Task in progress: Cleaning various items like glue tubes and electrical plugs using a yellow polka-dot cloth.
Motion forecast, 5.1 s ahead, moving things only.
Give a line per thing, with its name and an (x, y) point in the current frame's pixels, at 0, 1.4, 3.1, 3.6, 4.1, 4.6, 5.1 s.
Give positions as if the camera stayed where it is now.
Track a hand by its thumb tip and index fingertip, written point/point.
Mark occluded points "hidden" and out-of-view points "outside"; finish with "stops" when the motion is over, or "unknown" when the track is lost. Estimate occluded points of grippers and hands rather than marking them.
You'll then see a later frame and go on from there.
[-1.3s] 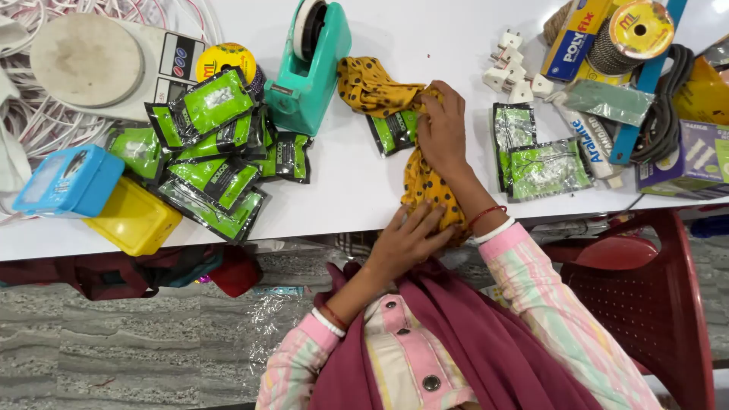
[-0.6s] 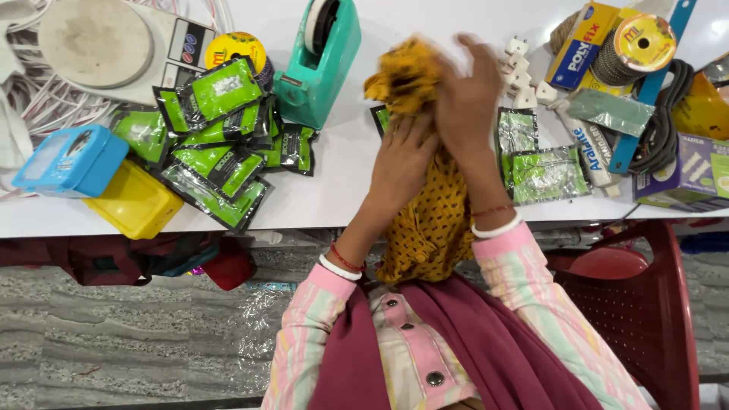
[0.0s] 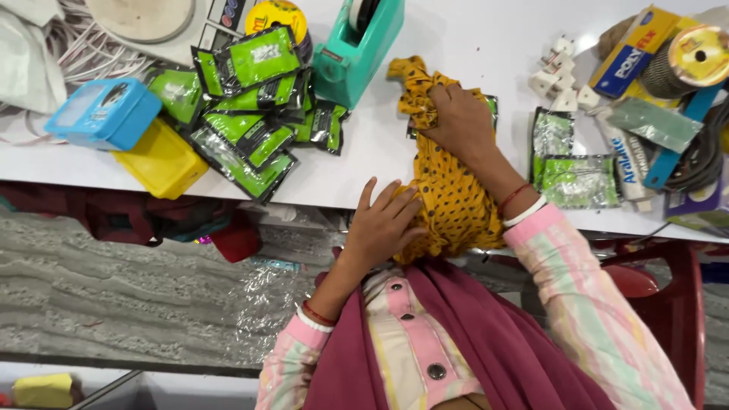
yellow polka-dot cloth: (444, 182) (485, 175) (444, 170) (438, 172) (463, 169) (458, 184) (455, 182)
green and black plastic packet: (461, 117) (461, 117) hidden (416, 107) (443, 142) stops
left hand: (423, 228)/(418, 200) (391, 208)/(390, 195) unknown
right hand: (412, 129)/(433, 95) (532, 95)/(531, 88) (427, 158)/(411, 102) (458, 97)/(468, 69) (456, 138)/(480, 94) (461, 107)/(472, 91) (455, 133)/(465, 115)

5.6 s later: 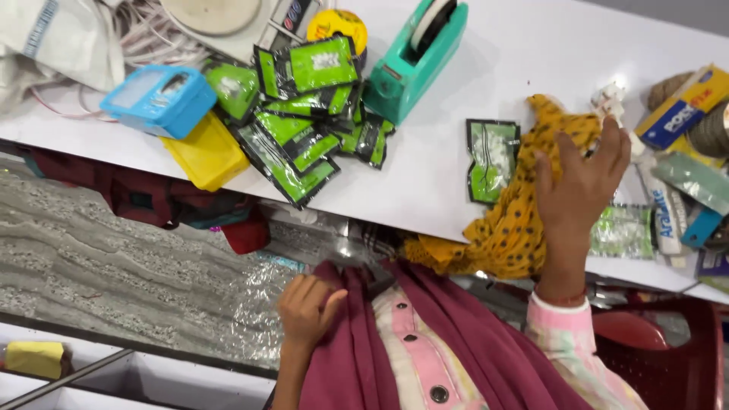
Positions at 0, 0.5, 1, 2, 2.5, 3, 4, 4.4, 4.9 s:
yellow polka-dot cloth: (518, 205) (522, 185) (522, 185) (495, 232) (538, 234) (668, 262) (616, 239) (558, 230) (511, 221)
green and black plastic packet: (492, 159) (466, 153) (306, 79) (346, 93) stops
green and black plastic packet: (617, 230) (617, 230) (617, 230) (617, 230) (617, 230) (612, 241) (566, 220) (489, 166) (481, 173)
green and black plastic packet: (592, 171) (592, 171) (592, 171) (592, 171) (592, 171) (592, 171) (601, 189) (571, 200) (571, 200)
left hand: (346, 290)/(328, 293) (355, 282)/(340, 289) (379, 284)/(361, 291) (460, 278)/(463, 267) (487, 280)/(488, 267) (553, 267)/(584, 249) (525, 262)/(536, 242) (470, 221)/(470, 198) (463, 221)/(465, 197)
right hand: (528, 165)/(551, 144) (459, 154)/(466, 121) (314, 133)/(305, 82) (495, 192)/(483, 187) (511, 270)/(523, 236) (639, 254)/(669, 249) (616, 249)/(628, 240) (499, 193)/(517, 174) (487, 158)/(498, 129)

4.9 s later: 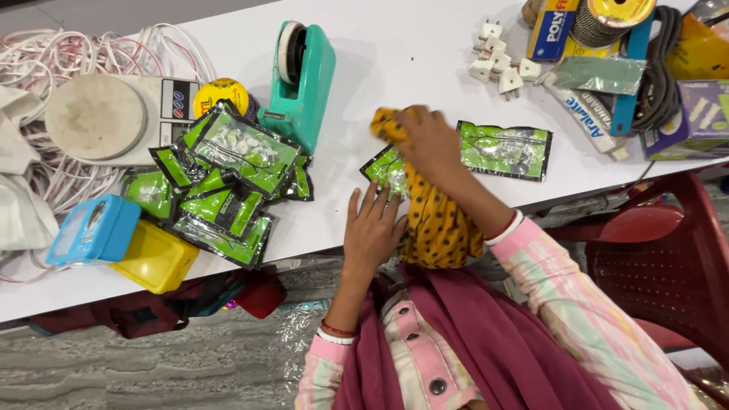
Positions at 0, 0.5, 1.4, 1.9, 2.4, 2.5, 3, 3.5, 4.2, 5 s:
yellow polka-dot cloth: (433, 205) (424, 213) (402, 210) (384, 195) (381, 202) (380, 201) (396, 203) (388, 206) (382, 214) (383, 211)
green and black plastic packet: (393, 169) (396, 161) (377, 159) stops
left hand: (404, 216)/(395, 194) (401, 218)/(394, 198) (401, 269)/(397, 253) (402, 248)/(416, 231) (383, 248)/(394, 229) stops
right hand: (402, 147)/(398, 116) (398, 174)/(383, 157) (364, 191)/(352, 137) (352, 161)/(355, 122) (347, 173)/(351, 139) (345, 168)/(356, 139) (381, 181)/(387, 128) (369, 172)/(372, 143) (377, 187)/(352, 177) (379, 195)/(357, 177)

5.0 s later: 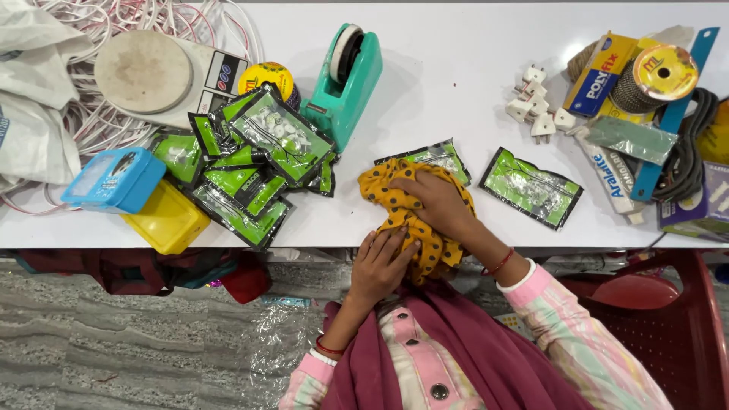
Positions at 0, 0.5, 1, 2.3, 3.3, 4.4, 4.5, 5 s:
yellow polka-dot cloth: (415, 219) (422, 211) (419, 224) (419, 214) (429, 182) (419, 215) stops
green and black plastic packet: (427, 164) (427, 164) (427, 164) (414, 176) hidden hidden hidden hidden
left hand: (405, 256)/(417, 240) (405, 256)/(417, 240) (405, 256)/(416, 241) (416, 255)/(426, 234) (436, 218)/(407, 191) (417, 209)/(397, 187) (426, 213)/(396, 174) (406, 202)/(385, 171)
right hand: (409, 205)/(394, 183) (409, 194)/(412, 156) (409, 203)/(399, 181) (416, 205)/(414, 168) (435, 188)/(462, 167) (422, 196)/(436, 164) (416, 193)/(438, 161) (431, 186)/(433, 165)

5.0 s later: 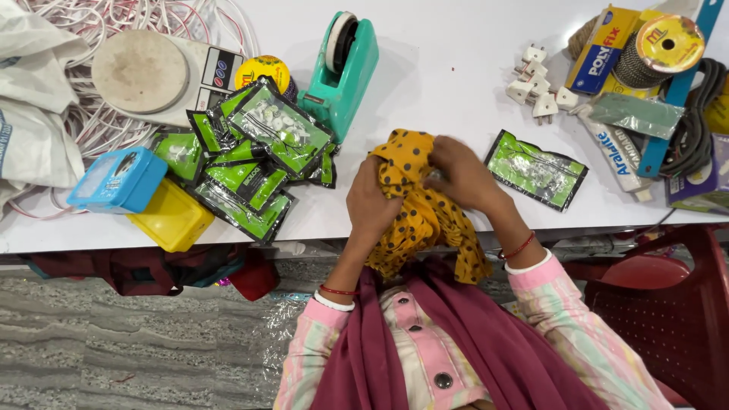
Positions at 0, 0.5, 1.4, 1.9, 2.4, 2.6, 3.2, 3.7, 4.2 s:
yellow polka-dot cloth: (419, 205) (418, 203) (431, 187) (387, 167) (425, 189) (413, 178) (403, 185) (408, 199) (404, 183)
green and black plastic packet: hidden (393, 135) (395, 129) (431, 123) (429, 123) (444, 134) (445, 98) (265, 129) (248, 143)
left hand: (402, 188)/(380, 158) (400, 187)/(386, 149) (412, 166)/(394, 128) (377, 157)/(338, 141) (435, 138)/(445, 101) (412, 131)/(400, 93) (379, 184)/(373, 151) (389, 186)/(380, 148) (384, 180)/(381, 140)
right hand: (427, 172)/(429, 150) (430, 177)/(441, 154) (452, 158)/(452, 132) (444, 164)/(434, 149) (447, 180)/(439, 165) (454, 172)/(444, 159) (477, 108)/(473, 98) (272, 97)/(289, 101) (477, 116)/(478, 113)

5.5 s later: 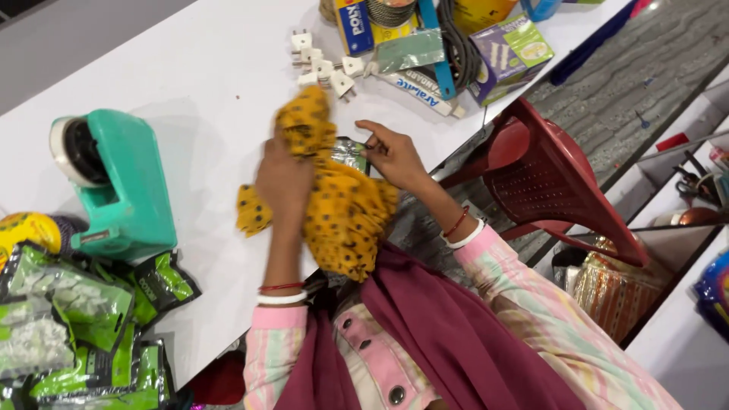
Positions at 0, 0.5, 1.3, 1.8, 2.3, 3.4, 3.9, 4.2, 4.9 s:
yellow polka-dot cloth: (328, 194) (298, 197) (342, 200) (315, 204) (316, 204) (315, 203) (281, 202) (283, 204) (317, 218)
green and black plastic packet: (350, 156) (335, 153) (315, 121) (336, 157) (338, 159) (263, 160) (304, 159) (300, 161) (279, 160)
left hand: (305, 158)/(276, 124) (270, 164)/(240, 135) (345, 188)/(351, 150) (293, 154)/(269, 134) (299, 159)/(268, 128) (303, 156)/(279, 121) (238, 159)/(208, 130) (249, 167)/(222, 135) (322, 192)/(311, 160)
right hand: (362, 153)/(359, 125) (339, 160)/(343, 132) (359, 133)/(354, 121) (347, 140)/(341, 139) (334, 157)/(338, 141) (330, 187)/(322, 180) (332, 174)/(316, 177) (328, 170)/(309, 164) (323, 170)/(314, 145)

